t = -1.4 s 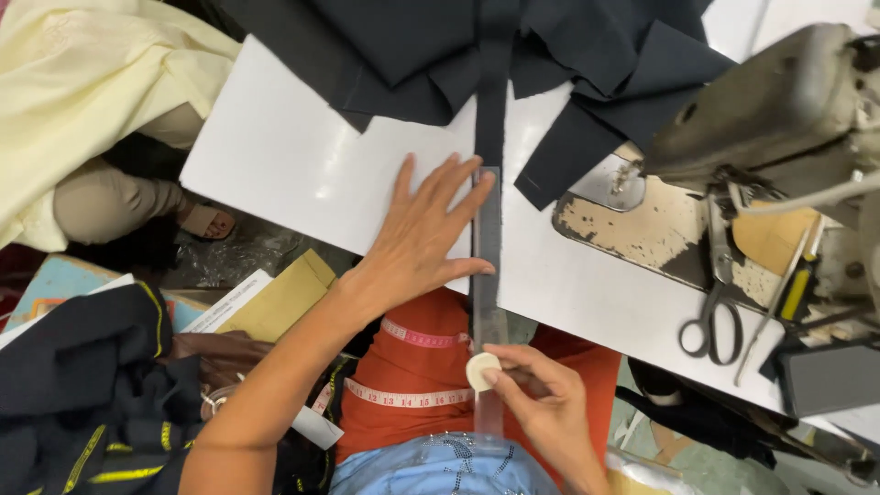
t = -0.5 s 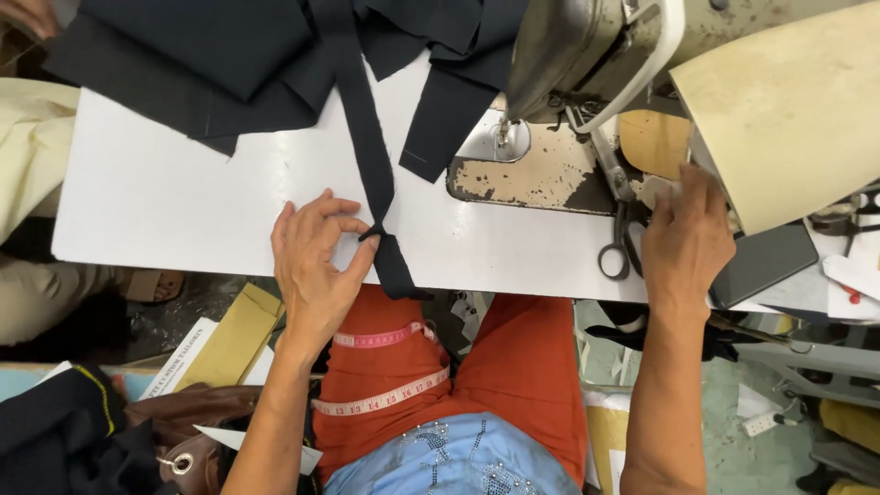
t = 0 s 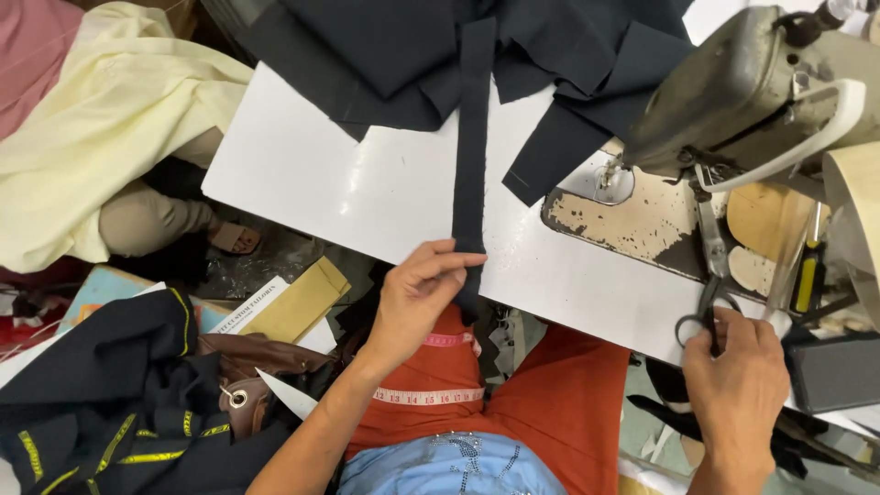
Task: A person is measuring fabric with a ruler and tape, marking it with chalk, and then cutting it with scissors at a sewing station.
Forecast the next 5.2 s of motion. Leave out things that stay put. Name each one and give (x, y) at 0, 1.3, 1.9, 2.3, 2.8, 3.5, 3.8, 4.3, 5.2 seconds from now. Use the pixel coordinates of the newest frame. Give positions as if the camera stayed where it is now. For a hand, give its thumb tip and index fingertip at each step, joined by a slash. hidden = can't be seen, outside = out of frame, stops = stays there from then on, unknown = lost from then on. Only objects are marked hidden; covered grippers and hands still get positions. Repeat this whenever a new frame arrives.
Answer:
long dark fabric strip: (470, 172) (485, 192) (485, 198) (486, 197) (491, 208) (491, 217) (491, 211) (502, 230) (507, 234)
black-handled tailor's scissors: (715, 275) (524, 359) (525, 361) (525, 360) (526, 360) (523, 364) (519, 365) (529, 366) (527, 363)
left hand: (463, 274)/(479, 254) (516, 292)/(519, 244) (516, 299)/(519, 246) (517, 299)/(520, 247) (519, 303)/(523, 250) (521, 300)/(525, 247) (512, 273)/(524, 231) (523, 298)/(533, 246) (524, 302)/(535, 247)
right hand: (706, 335)/(719, 310) (511, 414)/(517, 428) (508, 410)/(520, 426) (503, 406)/(521, 428) (502, 406)/(520, 431) (494, 403)/(520, 437) (494, 406)/(518, 438) (509, 414)/(520, 434) (497, 403)/(521, 435)

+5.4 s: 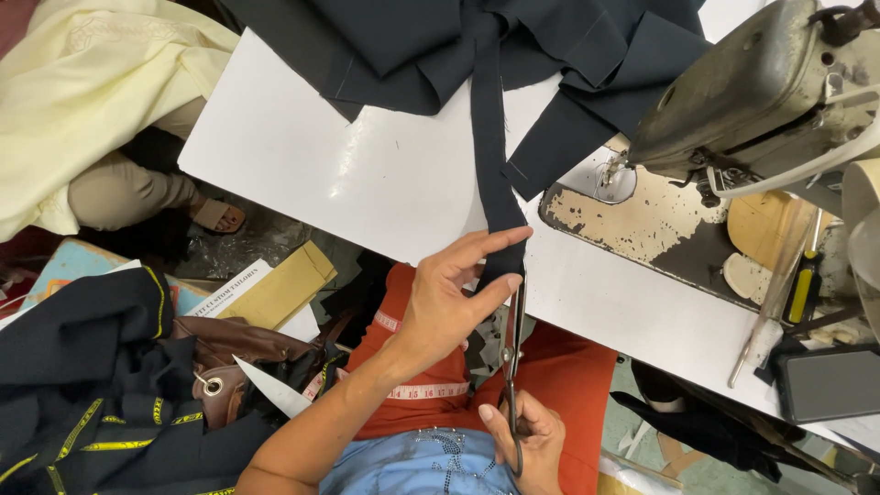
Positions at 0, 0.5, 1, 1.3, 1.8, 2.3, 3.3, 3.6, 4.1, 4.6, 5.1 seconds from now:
long dark fabric strip: (506, 223) (507, 237) (508, 241) (509, 256) (512, 271) (511, 280) (506, 280) (507, 285) (507, 287) (508, 286) (502, 275)
left hand: (515, 278)/(529, 234) (519, 302)/(530, 248) (517, 307)/(531, 251) (513, 289)/(524, 242) (513, 301)/(524, 251) (515, 310)/(523, 259) (513, 301)/(525, 252) (515, 308)/(524, 253) (513, 308)/(526, 254) (513, 308)/(526, 254) (509, 293)/(521, 243)

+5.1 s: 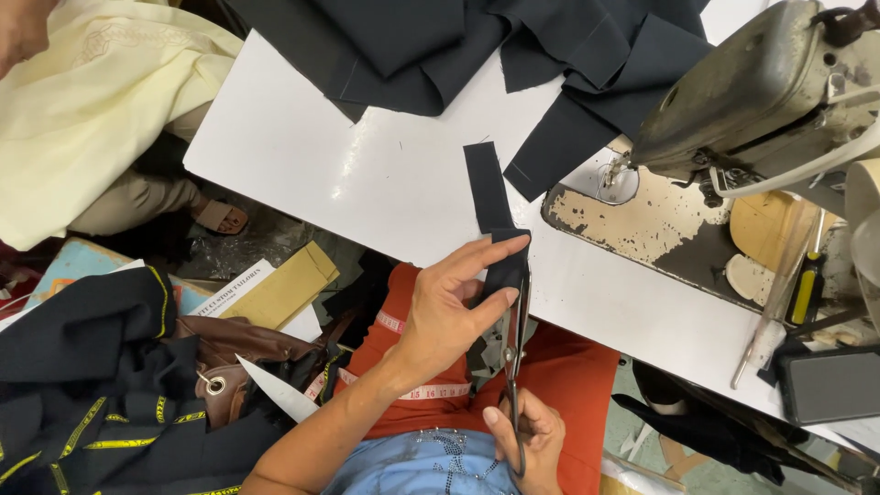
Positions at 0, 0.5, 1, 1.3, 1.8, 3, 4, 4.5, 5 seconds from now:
long dark fabric strip: (505, 275) (510, 290) (512, 292) (510, 267) (513, 283) stops
left hand: (511, 293)/(524, 243) (520, 313)/(528, 256) (523, 313)/(531, 258) (514, 284)/(526, 238) (514, 306)/(533, 246) (510, 312)/(529, 251) (515, 309)/(525, 247) (512, 311)/(526, 249) (517, 302)/(527, 245)

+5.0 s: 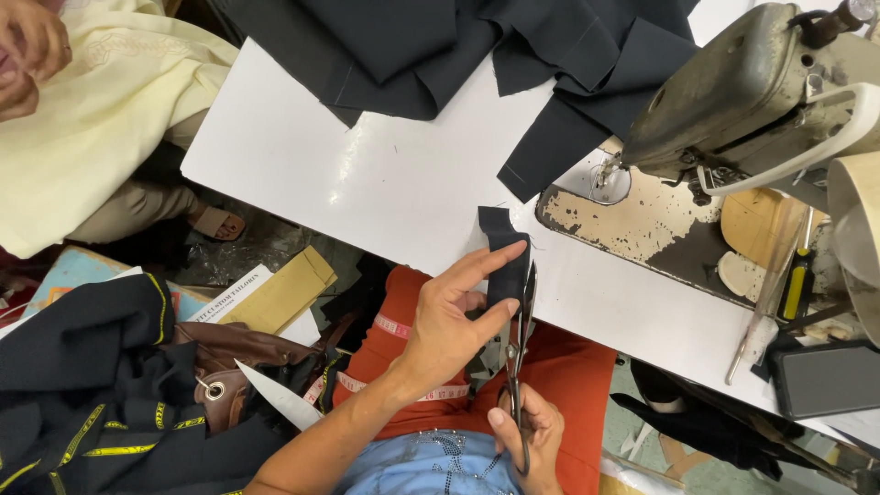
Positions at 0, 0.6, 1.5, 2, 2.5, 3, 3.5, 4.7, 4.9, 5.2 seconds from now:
long dark fabric strip: (506, 282) (512, 300) (511, 279) (511, 294) (511, 295) (512, 284) (515, 300) (515, 299) (517, 305) (515, 307)
left hand: (513, 302)/(522, 246) (517, 325)/(527, 262) (516, 300)/(530, 249) (518, 319)/(529, 260) (511, 322)/(525, 263) (516, 303)/(529, 255) (518, 326)/(531, 266) (520, 317)/(530, 268) (521, 324)/(532, 275) (519, 326)/(530, 277)

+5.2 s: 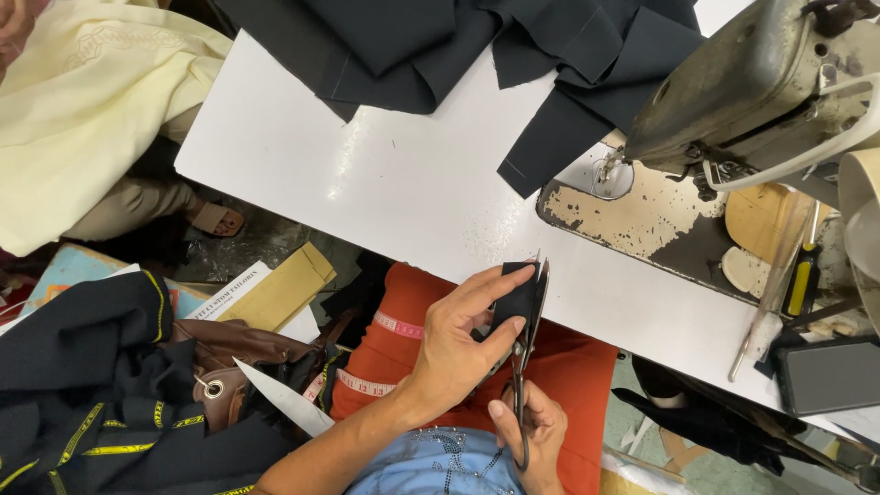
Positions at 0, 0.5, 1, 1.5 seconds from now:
long dark fabric strip: (514, 301) (511, 299) (511, 236) (515, 220)
black-handled tailor's scissors: (521, 357) (517, 354) (609, 324) (699, 256)
left hand: (518, 319)/(529, 270) (514, 318)/(524, 268) (518, 233)/(535, 181) (549, 87)/(574, 45)
right hand: (491, 399)/(509, 427) (489, 396)/(504, 422) (575, 365)/(590, 400) (661, 299)/(693, 307)

